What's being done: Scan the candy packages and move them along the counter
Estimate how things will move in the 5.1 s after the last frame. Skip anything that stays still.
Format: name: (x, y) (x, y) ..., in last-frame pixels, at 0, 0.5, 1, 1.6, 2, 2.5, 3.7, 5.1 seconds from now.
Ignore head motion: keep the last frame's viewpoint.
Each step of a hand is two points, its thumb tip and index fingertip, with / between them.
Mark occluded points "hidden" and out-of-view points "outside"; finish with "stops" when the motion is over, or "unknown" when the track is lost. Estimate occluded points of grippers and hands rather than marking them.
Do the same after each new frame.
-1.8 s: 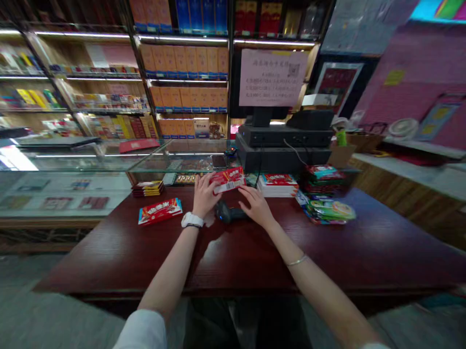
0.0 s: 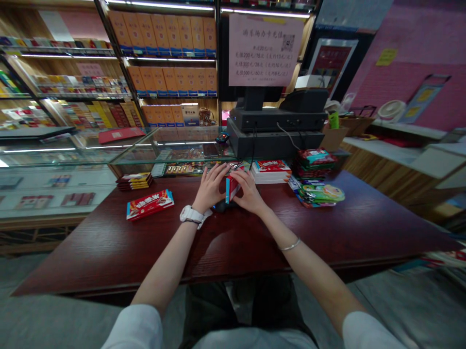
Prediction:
red candy packet with blue ends: (232, 185) (228, 188) (229, 186) (229, 179) (231, 176) (232, 176) (274, 163) (272, 166)
left hand: (229, 190)/(230, 167) (226, 189)/(231, 171) (226, 188)/(229, 169) (219, 188)/(227, 166) (220, 184)/(220, 164) (219, 183)/(217, 164) (265, 174)/(267, 163) (265, 183)/(265, 173)
right hand: (232, 193)/(228, 174) (230, 194)/(224, 179) (228, 195)/(231, 172) (235, 189)/(232, 171) (242, 186)/(239, 170) (242, 185)/(243, 169) (287, 173)/(285, 163) (288, 174)/(287, 169)

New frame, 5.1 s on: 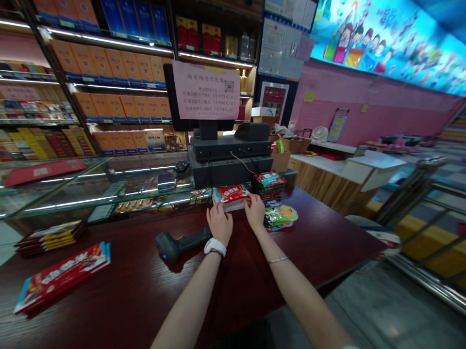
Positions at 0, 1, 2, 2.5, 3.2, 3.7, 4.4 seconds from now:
right hand: (247, 200)/(246, 194) (241, 208)/(237, 194) (243, 208)/(243, 192) (242, 209)/(242, 194) (244, 206)/(242, 195) (244, 206)/(243, 194) (241, 208)/(242, 192)

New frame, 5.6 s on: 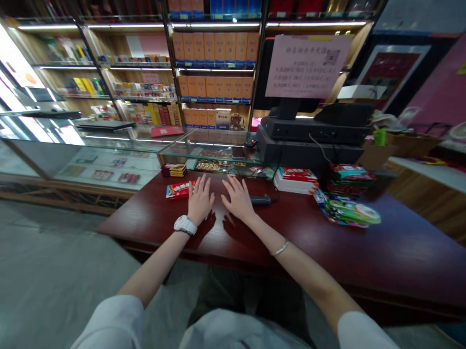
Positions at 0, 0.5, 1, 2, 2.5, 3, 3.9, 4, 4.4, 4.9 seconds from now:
red candy packet with blue ends: (181, 189) (181, 189) (184, 190) (196, 172) (230, 162) (255, 168) (257, 173) (258, 174) (258, 173) (255, 179)
left hand: (213, 193)/(210, 179) (181, 193)/(176, 182) (175, 202)/(169, 190) (187, 181)/(185, 177) (221, 174)/(220, 167) (242, 177)/(244, 172) (245, 183)/(249, 178) (245, 184)/(250, 180) (247, 186)/(253, 181) (246, 188)/(249, 171)
right hand: (224, 195)/(222, 181) (200, 197)/(198, 184) (197, 199)/(195, 187) (211, 180)/(208, 174) (245, 173)/(242, 169) (268, 180)/(266, 177) (251, 185)/(250, 168) (250, 186)/(247, 169) (251, 186)/(247, 172) (253, 190)/(250, 183)

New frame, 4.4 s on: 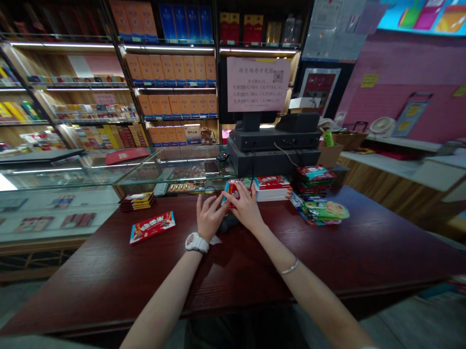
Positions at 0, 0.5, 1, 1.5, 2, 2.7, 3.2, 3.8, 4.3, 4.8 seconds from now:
red candy packet with blue ends: (234, 191) (232, 198) (228, 205) (218, 198) (223, 199) (229, 196) (225, 195) (213, 194) (208, 195) (208, 194)
left hand: (225, 207)/(231, 201) (225, 209)/(224, 190) (226, 210)/(227, 192) (216, 208)/(223, 189) (224, 210)/(228, 191) (218, 209)/(222, 193) (218, 208)/(220, 195) (207, 205)/(207, 194) (203, 206)/(203, 195) (202, 206)/(202, 195)
right hand: (230, 206)/(222, 192) (232, 210)/(227, 204) (227, 217)/(225, 210) (233, 210)/(232, 200) (234, 209)/(229, 198) (239, 206)/(237, 196) (239, 206)/(236, 191) (232, 217)/(228, 205) (229, 236)/(220, 214) (230, 228)/(221, 213)

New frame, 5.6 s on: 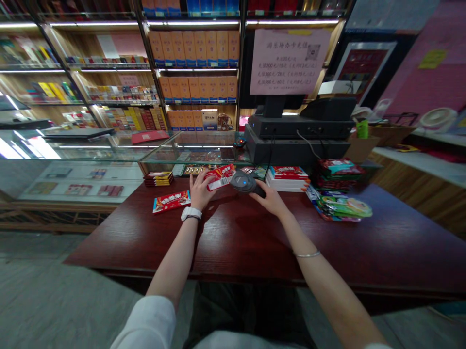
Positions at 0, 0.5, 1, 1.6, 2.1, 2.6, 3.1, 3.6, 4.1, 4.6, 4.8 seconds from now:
red candy packet with blue ends: (220, 176) (219, 177) (219, 177) (220, 176) (222, 174) (226, 173) (239, 180) (248, 186) (254, 184) (259, 185) (252, 186)
black handheld barcode scanner: (246, 183) (248, 183) (248, 183) (236, 192) (232, 200) (243, 201) stops
left hand: (215, 188)/(215, 178) (214, 189)/(214, 178) (215, 188)/(215, 179) (215, 187)/(215, 178) (217, 186)/(215, 177) (221, 185)/(219, 175) (233, 192)/(234, 181) (241, 197)/(243, 190) (242, 197)/(243, 185) (239, 196)/(242, 181) (242, 199)/(242, 178)
right hand: (249, 194)/(249, 179) (254, 193)/(253, 174) (253, 193)/(252, 174) (243, 202)/(234, 188) (241, 207)/(228, 197) (239, 201)/(235, 187) (250, 193)/(246, 177) (249, 197)/(239, 183) (255, 194)/(245, 177) (249, 193)/(259, 173) (244, 198)/(259, 179)

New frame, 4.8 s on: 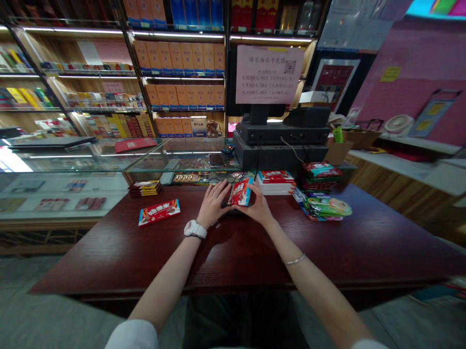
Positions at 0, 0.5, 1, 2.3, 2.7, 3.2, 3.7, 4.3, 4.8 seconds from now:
red candy packet with blue ends: (241, 192) (237, 193) (235, 190) (276, 178) stops
left hand: (232, 206)/(231, 185) (231, 206)/(226, 182) (221, 197)/(220, 179) (266, 184)/(271, 177) (272, 183)/(274, 177) (268, 194)/(271, 180) (272, 196)/(271, 180) (271, 194)/(269, 179) (253, 197)/(252, 181)
right hand: (234, 205)/(247, 185) (233, 207)/(246, 182) (238, 200)/(241, 180) (282, 185)/(283, 180) (284, 182)/(283, 179) (286, 185)/(285, 178) (283, 189)/(282, 178) (283, 190)/(281, 178) (270, 190)/(269, 177)

